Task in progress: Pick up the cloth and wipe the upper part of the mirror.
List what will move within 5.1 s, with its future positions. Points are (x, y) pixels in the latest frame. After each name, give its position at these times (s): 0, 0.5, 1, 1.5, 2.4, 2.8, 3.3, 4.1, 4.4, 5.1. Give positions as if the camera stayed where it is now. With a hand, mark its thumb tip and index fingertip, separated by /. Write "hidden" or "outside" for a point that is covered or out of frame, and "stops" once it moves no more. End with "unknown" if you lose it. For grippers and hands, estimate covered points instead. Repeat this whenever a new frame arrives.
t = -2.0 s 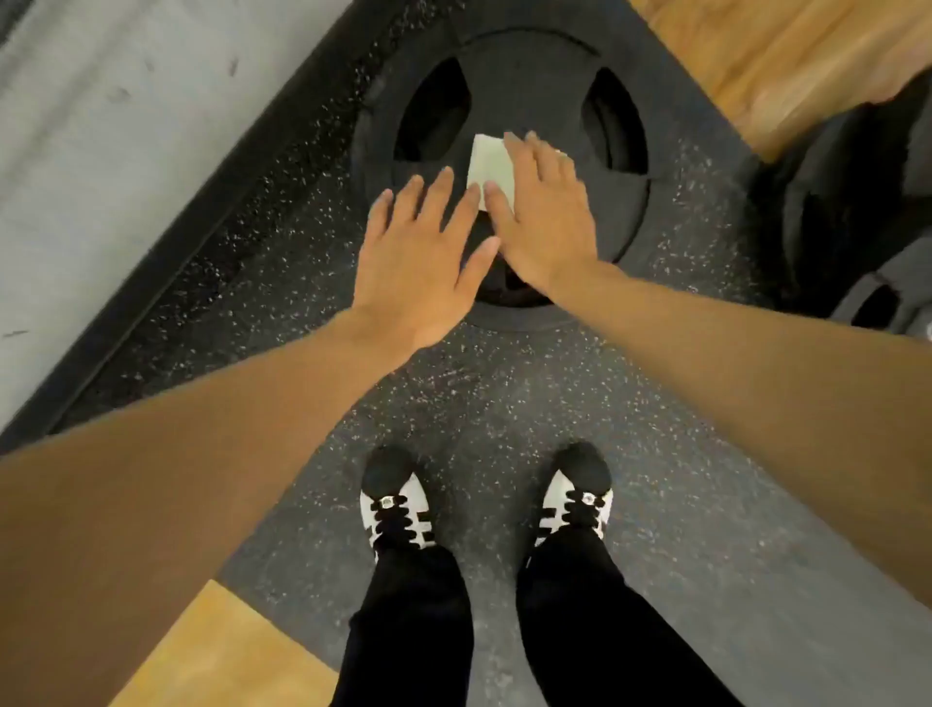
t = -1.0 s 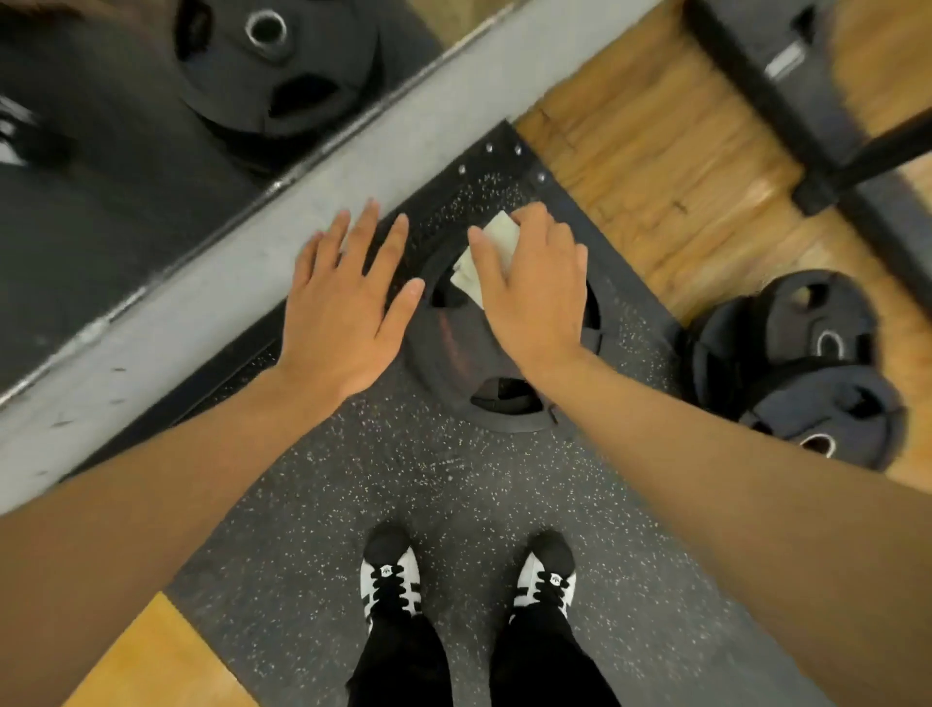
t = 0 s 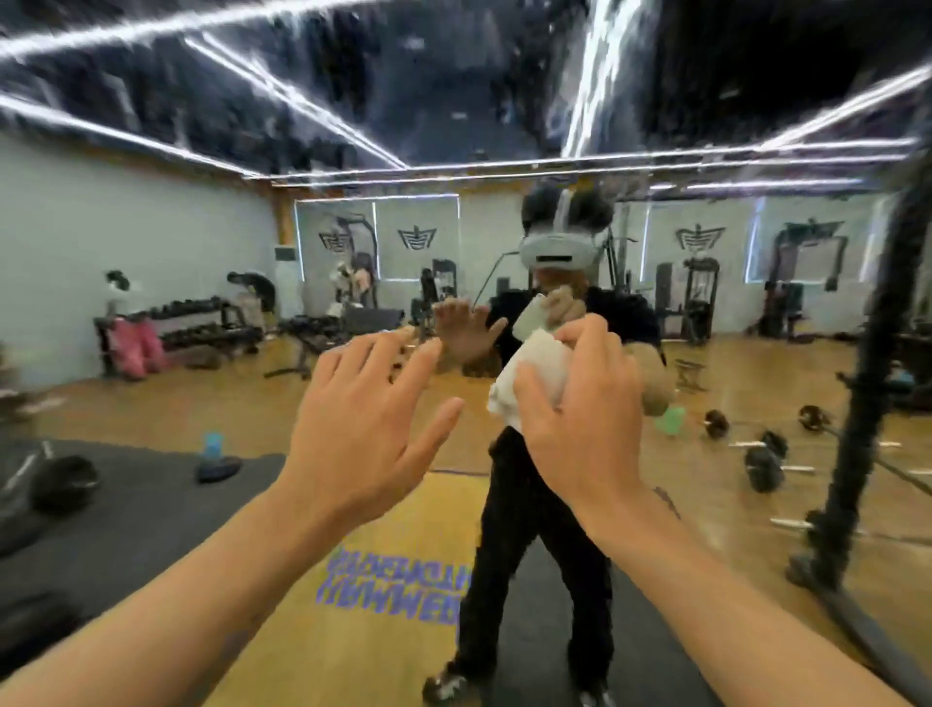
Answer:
folded white cloth: (529, 379) outside outside outside outside outside outside outside outside outside
left hand: (456, 388)/(430, 354) outside outside outside outside outside outside outside outside outside
right hand: (529, 361)/(552, 352) outside/(9, 130) outside outside outside outside outside outside outside outside

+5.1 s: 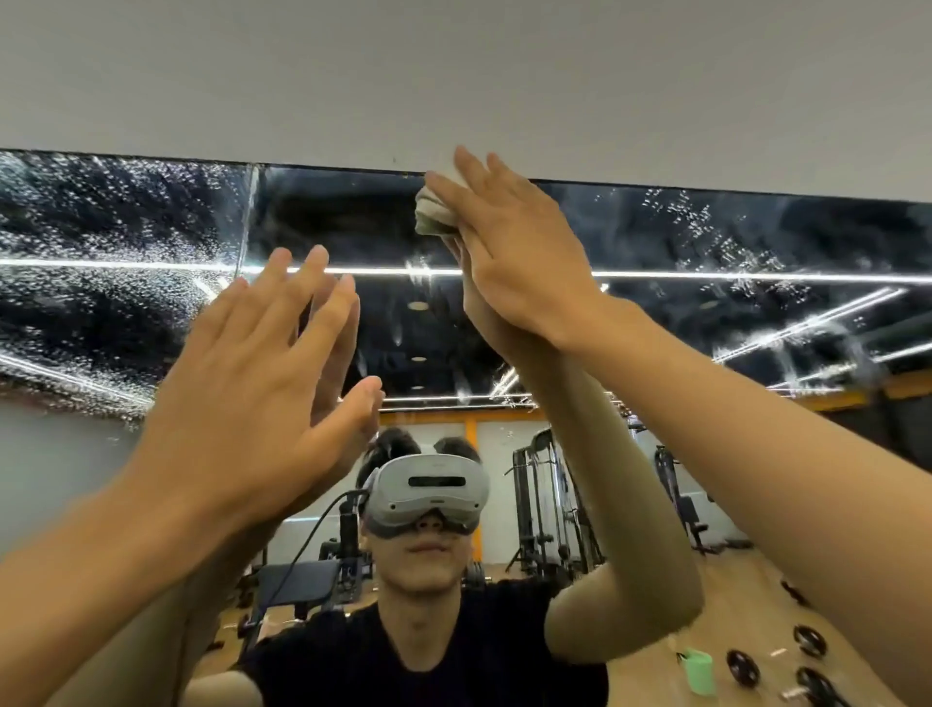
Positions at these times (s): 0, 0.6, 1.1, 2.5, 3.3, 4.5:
folded white cloth: (441, 210) (329, 212) (593, 209) (645, 217) (520, 218) (494, 268)
left hand: (371, 376)/(338, 279) (368, 389)/(336, 287) (379, 393)/(341, 291) (392, 399)/(345, 289) (390, 394)/(336, 289) (382, 393)/(356, 296)
right hand: (465, 220)/(432, 170) (348, 225)/(309, 162) (617, 225)/(599, 167) (663, 210)/(639, 175) (550, 234)/(516, 180) (510, 293)/(474, 245)

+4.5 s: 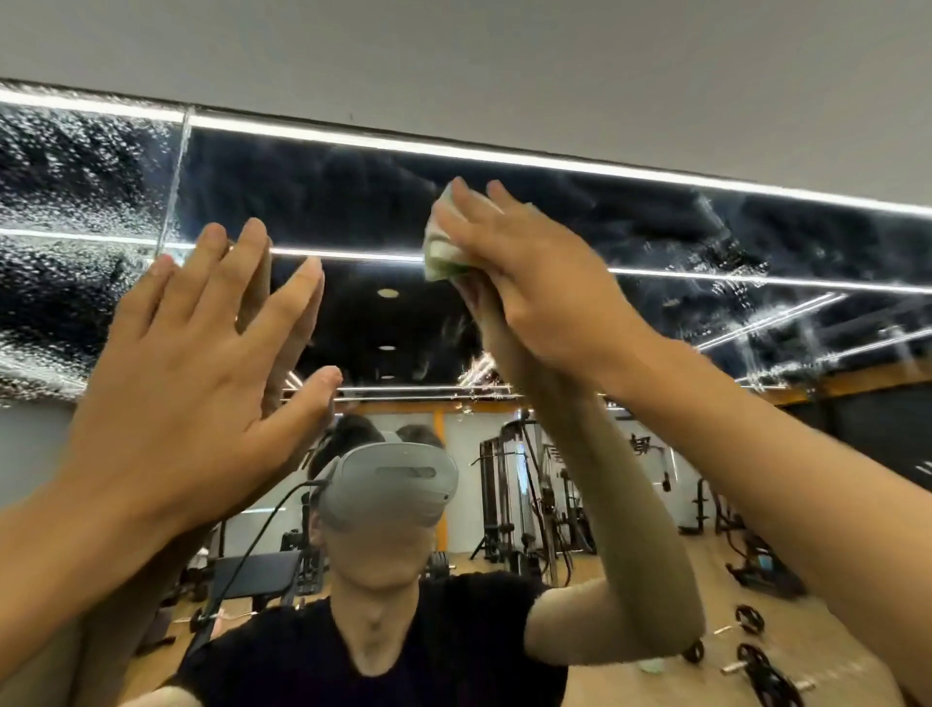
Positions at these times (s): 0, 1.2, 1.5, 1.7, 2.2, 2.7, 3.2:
folded white cloth: (454, 236) (401, 175) (355, 179) (478, 185) (631, 194) (365, 160) (672, 191)
left hand: (327, 364)/(301, 259) (335, 365)/(301, 264) (335, 376)/(308, 271) (338, 373)/(304, 270) (398, 351)/(335, 253) (389, 351)/(338, 249) (396, 379)/(343, 268)
right hand: (470, 263)/(433, 210) (381, 195)/(373, 142) (373, 209)/(336, 153) (494, 200)/(462, 162) (627, 210)/(627, 154) (379, 200)/(343, 111) (702, 200)/(677, 160)

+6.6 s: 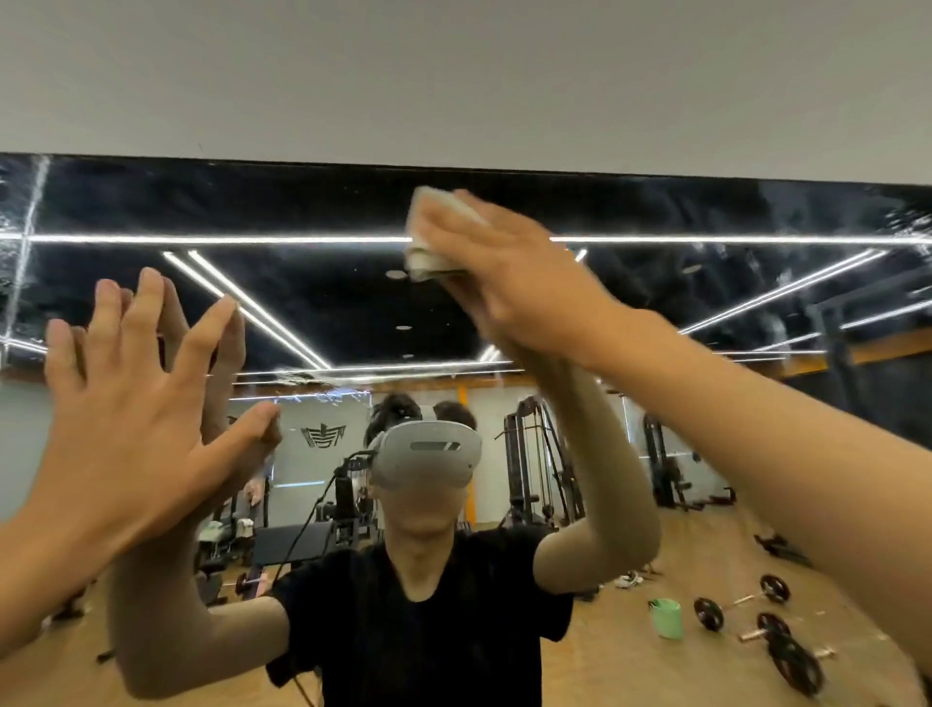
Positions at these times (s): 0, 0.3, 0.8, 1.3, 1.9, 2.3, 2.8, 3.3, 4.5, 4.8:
folded white cloth: (440, 233) (519, 190) (438, 206) (326, 194) (566, 199) (304, 205) (549, 265) (732, 240) (723, 195) (804, 197)
left hand: (280, 390)/(221, 313) (278, 401)/(224, 299) (271, 406)/(225, 303) (272, 404)/(224, 304) (269, 411)/(222, 306) (267, 411)/(219, 305) (292, 403)/(242, 306) (564, 380)/(529, 284) (596, 380)/(558, 289) (599, 378)/(555, 289)
right hand: (445, 281)/(409, 219) (529, 210)/(519, 152) (450, 252)/(429, 189) (338, 238)/(313, 165) (571, 196)/(550, 193) (322, 259)/(299, 195) (567, 308)/(535, 259) (753, 268)/(715, 225) (747, 211)/(711, 176) (808, 204)/(783, 181)

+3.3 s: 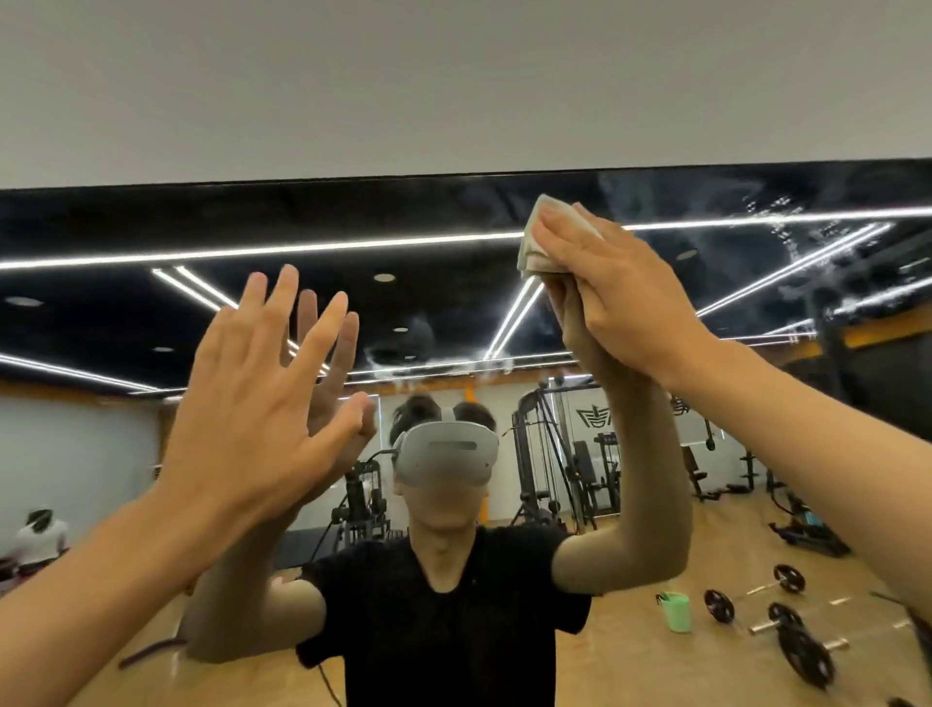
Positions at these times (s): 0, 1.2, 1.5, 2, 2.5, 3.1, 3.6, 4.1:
folded white cloth: (550, 236) (555, 189) (640, 185) (262, 229) (571, 216) (413, 266) (632, 236) (381, 310)
left hand: (359, 392)/(330, 294) (406, 389)/(372, 297) (410, 387)/(370, 297) (414, 386)/(364, 303) (398, 402)/(363, 306) (381, 432)/(334, 337) (379, 442)/(336, 341) (379, 434)/(316, 331)
right hand: (567, 264)/(540, 221) (576, 203)/(544, 169) (639, 192)/(623, 169) (279, 256)/(227, 214) (591, 243)/(558, 199) (406, 312)/(383, 247) (642, 263)/(622, 215) (417, 368)/(372, 293)

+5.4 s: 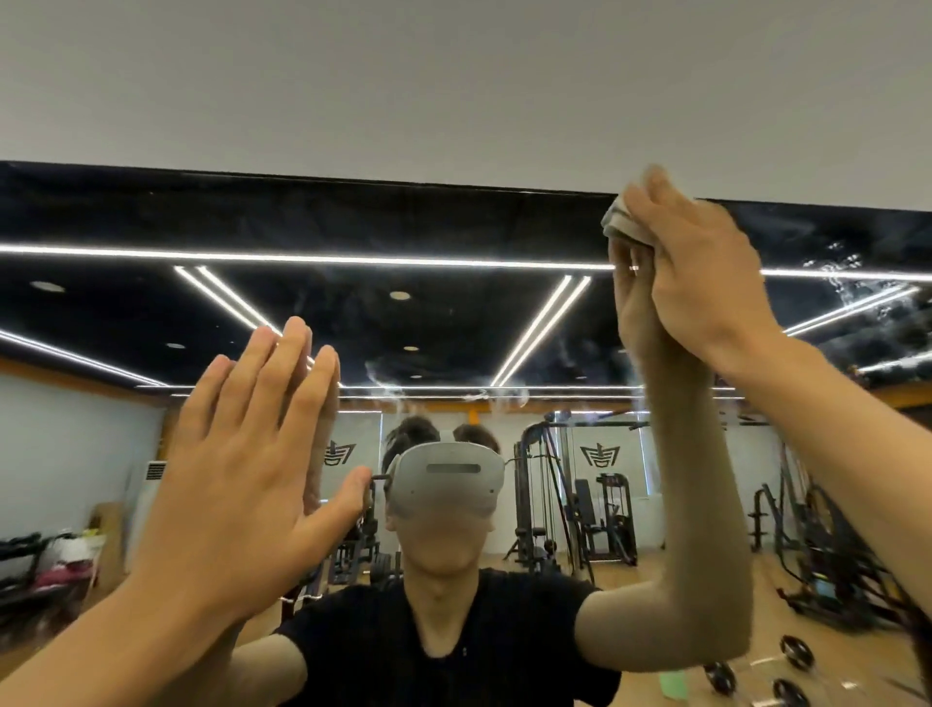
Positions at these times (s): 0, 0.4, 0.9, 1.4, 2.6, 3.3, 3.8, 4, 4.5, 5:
folded white cloth: (635, 214) (479, 218) (624, 220) (370, 262) (608, 239) (605, 227) (551, 238) (602, 234) (821, 232) (643, 239)
left hand: (358, 463)/(323, 351) (358, 462)/(327, 349) (363, 460)/(324, 351) (360, 460)/(323, 347) (363, 465)/(315, 362) (358, 464)/(317, 358) (426, 458)/(378, 344) (583, 440)/(543, 331) (687, 428)/(651, 333) (679, 437)/(644, 339)
right hand: (645, 234)/(628, 187) (467, 219)/(466, 159) (626, 201)/(627, 163) (376, 286)/(344, 201) (615, 208)/(665, 119) (623, 226)/(610, 171) (557, 230)/(547, 173) (605, 232)/(594, 176) (840, 221)/(819, 180) (658, 241)/(654, 163)

